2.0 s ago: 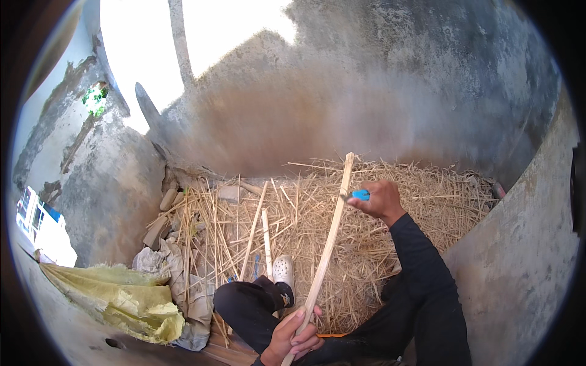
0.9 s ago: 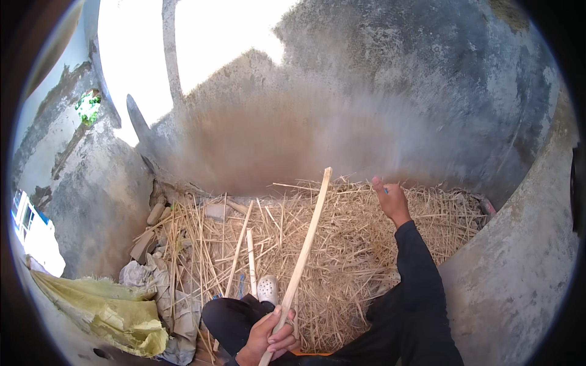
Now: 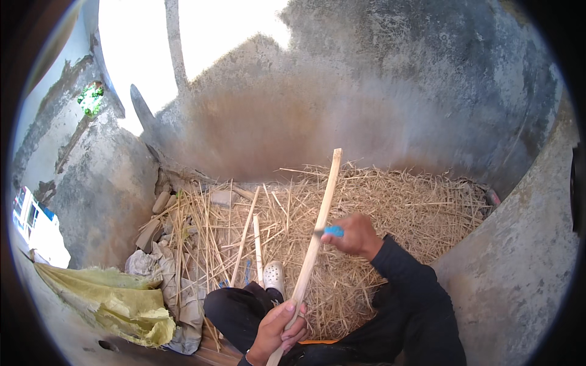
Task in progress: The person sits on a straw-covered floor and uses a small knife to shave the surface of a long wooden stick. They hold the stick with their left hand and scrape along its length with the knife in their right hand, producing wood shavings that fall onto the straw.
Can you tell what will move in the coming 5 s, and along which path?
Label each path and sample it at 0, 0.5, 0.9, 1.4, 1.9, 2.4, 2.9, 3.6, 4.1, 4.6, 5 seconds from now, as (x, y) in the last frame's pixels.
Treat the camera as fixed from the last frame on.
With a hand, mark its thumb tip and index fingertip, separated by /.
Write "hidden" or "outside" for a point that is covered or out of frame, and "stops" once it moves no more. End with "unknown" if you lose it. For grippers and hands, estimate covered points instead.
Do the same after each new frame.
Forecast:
long flat wooden stick: (310, 258) (334, 271) (312, 261) (323, 246) (313, 254) (315, 263) (306, 258) (311, 248) (307, 253) (315, 258) (312, 255)
blue utility knife: (334, 231) (381, 179) (371, 192) (356, 211) (340, 222) (357, 183) (351, 198) (340, 223) (334, 228) (352, 200) (346, 209)
left hand: (290, 305)/(307, 314) (306, 319)/(320, 329) (289, 315)/(301, 322) (299, 300)/(314, 310) (296, 302)/(308, 309) (295, 312)/(307, 320) (277, 333)/(289, 339) (293, 298)/(305, 309) (287, 297)/(298, 307) (293, 307)/(303, 318) (291, 303)/(303, 314)
right hand: (325, 232)/(342, 230) (367, 175)/(381, 185) (410, 158)/(409, 181) (342, 218)/(364, 218) (326, 232)/(351, 223) (347, 179)/(367, 188) (413, 174)/(416, 195) (325, 237)/(351, 226) (321, 238)/(340, 235) (337, 204)/(357, 210) (330, 218)/(353, 213)

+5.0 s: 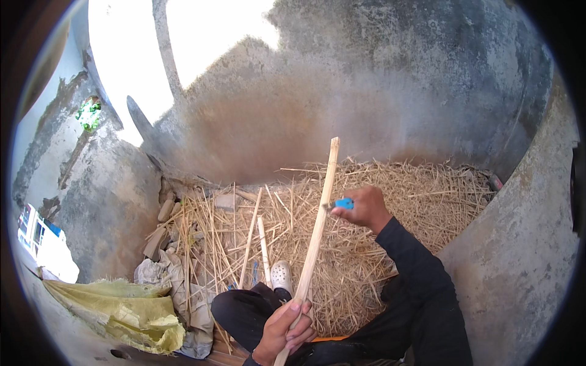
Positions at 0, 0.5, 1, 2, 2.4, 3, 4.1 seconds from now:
long flat wooden stick: (312, 252) (329, 264) (318, 270) (333, 263) (341, 248) (355, 259) (327, 251)
blue utility knife: (344, 204) (373, 172) (361, 184) (372, 175) (384, 167) (401, 157) (365, 191)
left hand: (294, 301)/(306, 312) (307, 310)/(318, 320) (301, 307)/(310, 316) (313, 308)/(321, 320) (314, 313)/(319, 324) (321, 337)/(322, 351) (304, 308)/(316, 320)
right hand: (329, 214)/(352, 208) (359, 174)/(382, 176) (350, 187)/(370, 185) (360, 178)/(378, 177) (390, 149)/(395, 167) (393, 155)/(406, 165) (352, 189)/(360, 200)

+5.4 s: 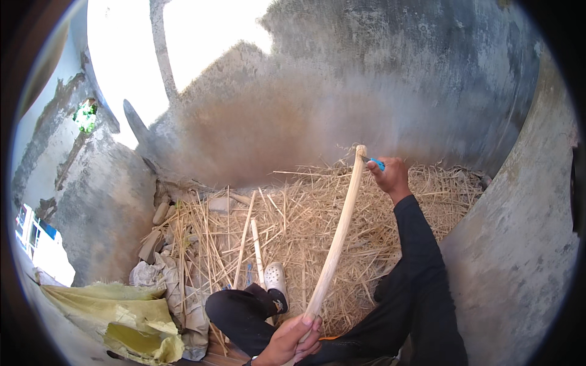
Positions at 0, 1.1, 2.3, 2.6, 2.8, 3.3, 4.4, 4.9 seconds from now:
long flat wooden stick: (333, 256) (316, 249) (314, 242) (316, 246) (324, 250) (332, 254) (254, 110) (255, 191)
blue utility knife: (378, 165) (352, 194) (368, 183) (347, 207) (361, 177) (377, 168) (355, 198) (358, 188)
left hand: (307, 317)/(316, 330) (295, 300)/(309, 314) (293, 299)/(307, 310) (299, 299)/(310, 310) (302, 304)/(313, 315) (311, 313)/(319, 325) (272, 153)/(280, 154) (289, 183)/(293, 176)
right hand: (364, 164)/(377, 168) (336, 200)/(355, 206) (353, 181)/(365, 194) (332, 216)/(356, 213) (344, 185)/(364, 190) (364, 167)/(376, 172) (342, 196)/(351, 205) (353, 171)/(339, 188)

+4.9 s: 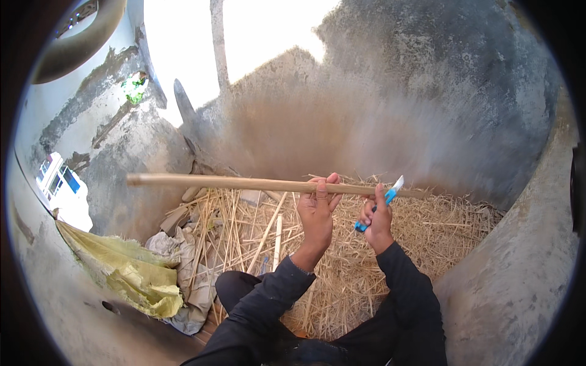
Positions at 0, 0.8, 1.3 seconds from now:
long flat wooden stick: (288, 186) (349, 234) (324, 231)
blue utility knife: (383, 202) (392, 187) (337, 254)
left hand: (321, 184)/(326, 178) (301, 307)/(316, 310) (304, 289)/(311, 292)
right hand: (381, 185)/(366, 199) (384, 174)/(382, 185) (324, 260)/(345, 258)

